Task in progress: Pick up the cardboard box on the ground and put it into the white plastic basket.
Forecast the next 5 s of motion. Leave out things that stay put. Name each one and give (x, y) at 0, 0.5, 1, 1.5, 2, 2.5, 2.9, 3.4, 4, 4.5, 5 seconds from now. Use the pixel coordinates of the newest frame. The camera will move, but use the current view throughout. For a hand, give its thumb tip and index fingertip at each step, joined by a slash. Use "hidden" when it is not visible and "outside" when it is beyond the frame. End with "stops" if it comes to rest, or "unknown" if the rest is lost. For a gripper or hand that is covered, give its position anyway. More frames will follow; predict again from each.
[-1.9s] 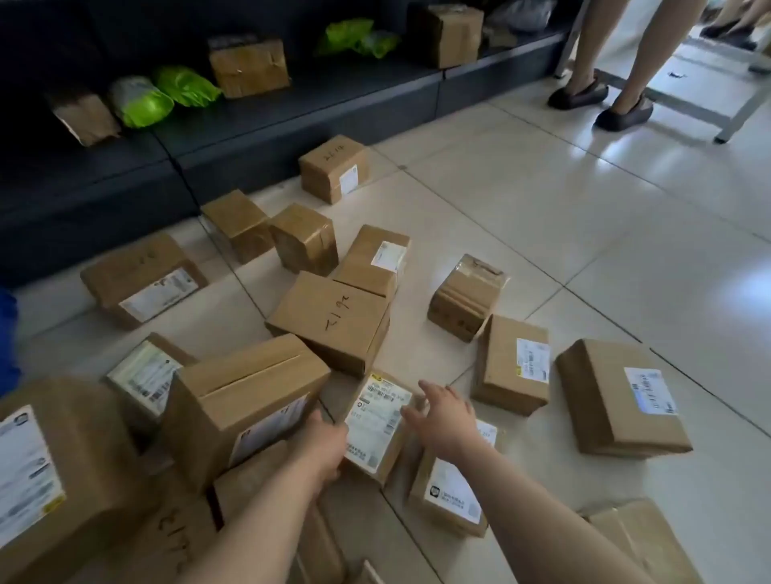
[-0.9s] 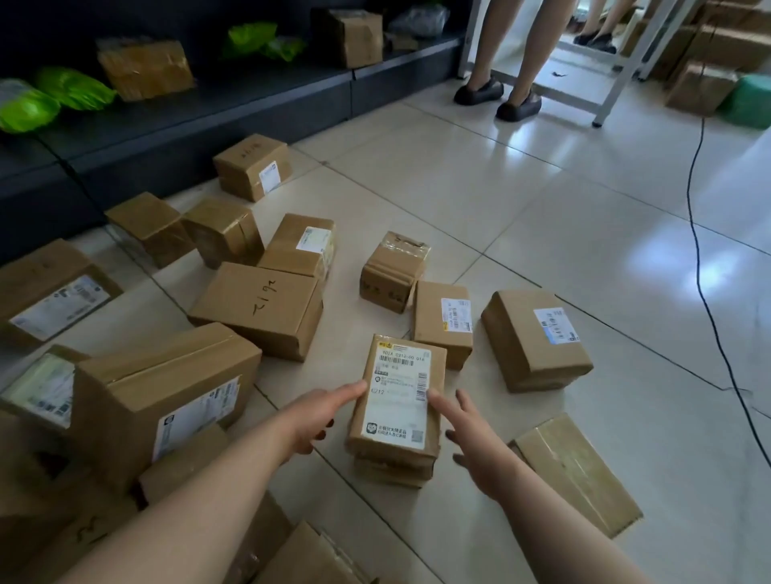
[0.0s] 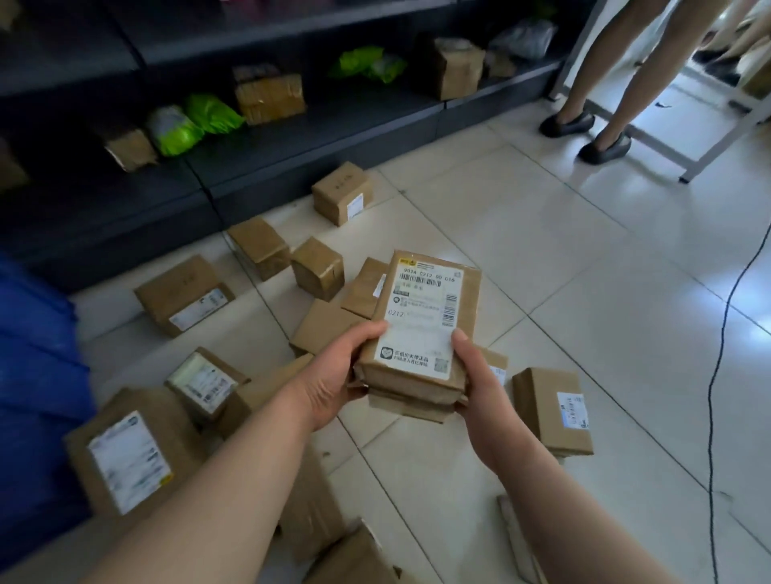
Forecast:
small cardboard box with white label: (410, 406) hidden hidden hidden hidden outside outside outside outside hidden hidden

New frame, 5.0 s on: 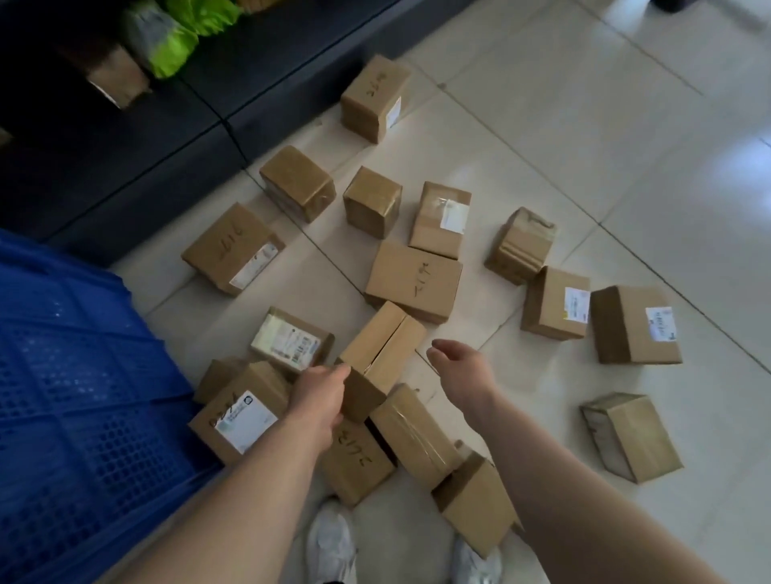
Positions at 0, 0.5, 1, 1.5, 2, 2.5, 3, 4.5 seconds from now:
cardboard box marked 2615: (381, 355) (379, 357) (390, 351) (436, 304) (425, 266) (425, 275) (435, 148) hidden
cardboard box marked 2612: (414, 281) (414, 281) (414, 281) (414, 281) (414, 281) (412, 324) (420, 269) hidden
left hand: (345, 365)/(345, 368) (346, 356)/(334, 359) (355, 359)/(349, 348) (395, 314)/(387, 289) (392, 275)/(389, 271) (388, 281)/(392, 290) (368, 129)/(382, 177) unknown
right hand: (435, 346)/(436, 337) (411, 330)/(422, 317) (451, 323)/(438, 338) (495, 310)/(483, 313) (452, 287)/(448, 288) (458, 292)/(448, 298) (534, 167)/(513, 195) unknown

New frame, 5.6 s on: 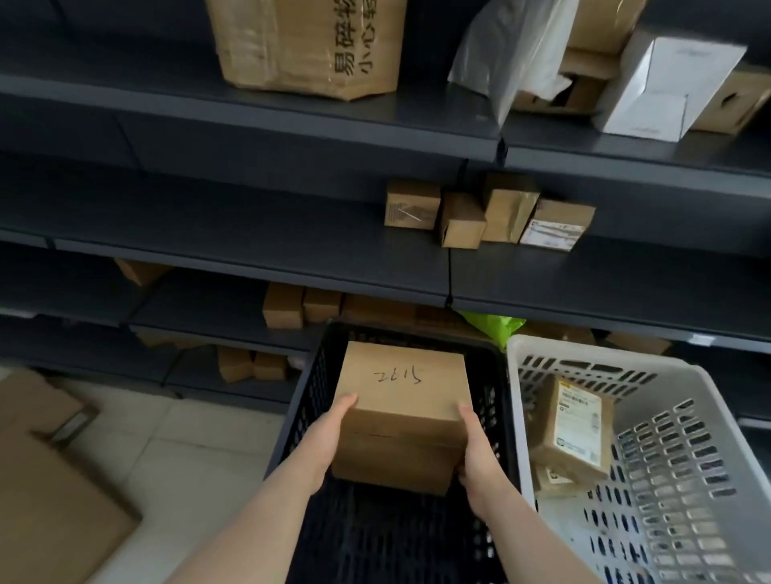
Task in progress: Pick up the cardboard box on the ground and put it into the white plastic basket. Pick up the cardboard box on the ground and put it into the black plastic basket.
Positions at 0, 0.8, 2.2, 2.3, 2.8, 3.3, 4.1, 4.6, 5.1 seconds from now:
cardboard box marked 2615: (402, 391) (391, 427) stops
left hand: (358, 384)/(343, 401) (394, 396)/(376, 381) outside outside outside outside outside outside outside
right hand: (458, 404)/(445, 416) (479, 431)/(484, 420) unknown

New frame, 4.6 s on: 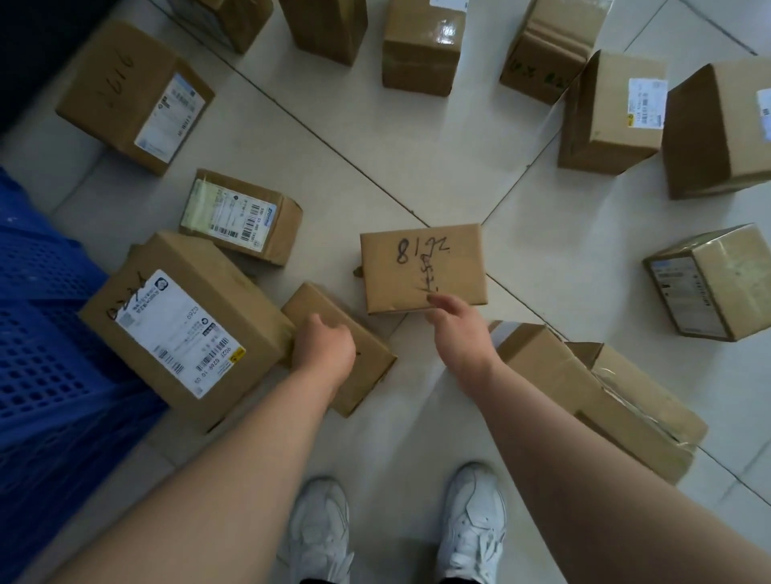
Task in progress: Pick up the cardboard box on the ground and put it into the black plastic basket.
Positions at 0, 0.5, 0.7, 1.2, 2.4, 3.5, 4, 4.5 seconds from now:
cardboard box marked 2613: (346, 349) (328, 340) (324, 333) (396, 247) hidden hidden hidden hidden
left hand: (335, 324)/(322, 316) (322, 362)/(308, 365) (315, 354)/(287, 361) (366, 265)/(344, 254) unknown
right hand: (435, 314)/(429, 293) (379, 359)/(363, 344) (372, 352)/(362, 339) (448, 260)/(445, 265) unknown

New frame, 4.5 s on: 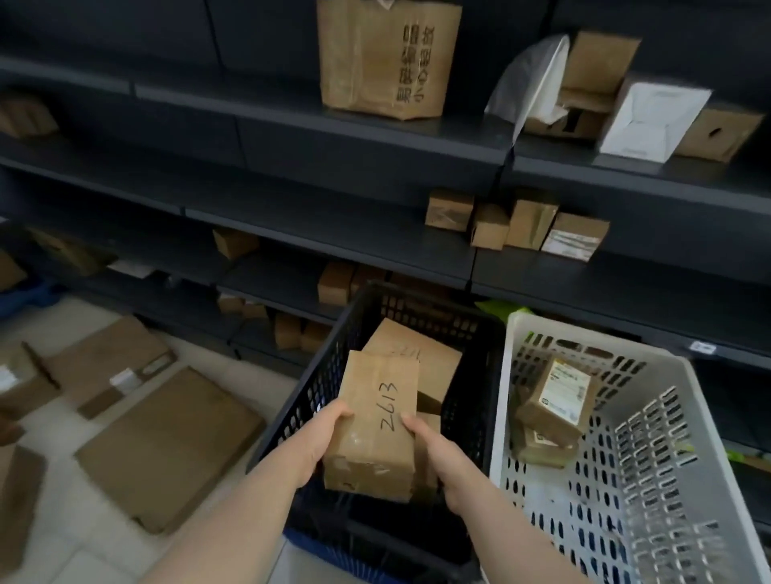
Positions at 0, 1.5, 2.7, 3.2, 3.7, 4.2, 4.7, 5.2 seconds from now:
cardboard box marked 2618: (424, 464) (373, 494) stops
cardboard box marked 2613: (376, 421) (351, 423) stops
left hand: (353, 409)/(361, 423) (509, 457)/(513, 473) outside outside outside outside outside outside
right hand: (399, 415)/(400, 436) (591, 583)/(588, 561) outside outside outside outside outside outside

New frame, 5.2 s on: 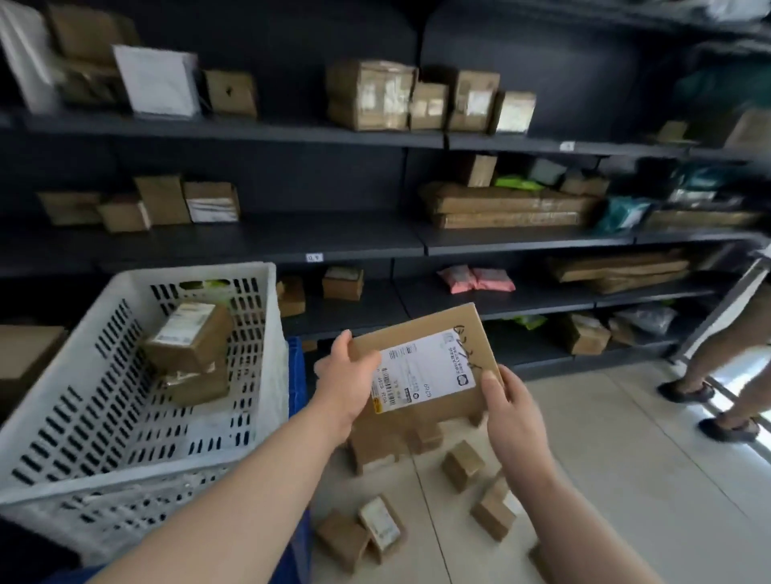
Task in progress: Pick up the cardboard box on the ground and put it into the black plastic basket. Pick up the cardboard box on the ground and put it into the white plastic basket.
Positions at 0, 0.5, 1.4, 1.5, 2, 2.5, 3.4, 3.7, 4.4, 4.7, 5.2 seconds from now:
larger labelled cardboard box marked 0236: (422, 368) (52, 294) outside outside outside outside hidden hidden hidden hidden hidden
left hand: (372, 347)/(347, 328) outside outside outside outside outside (388, 498)/(395, 520) outside (583, 502)/(590, 519) (573, 551)/(580, 562) outside
right hand: (489, 371)/(481, 363) (123, 270)/(144, 248) outside outside outside outside (533, 583)/(521, 559) outside outside outside outside

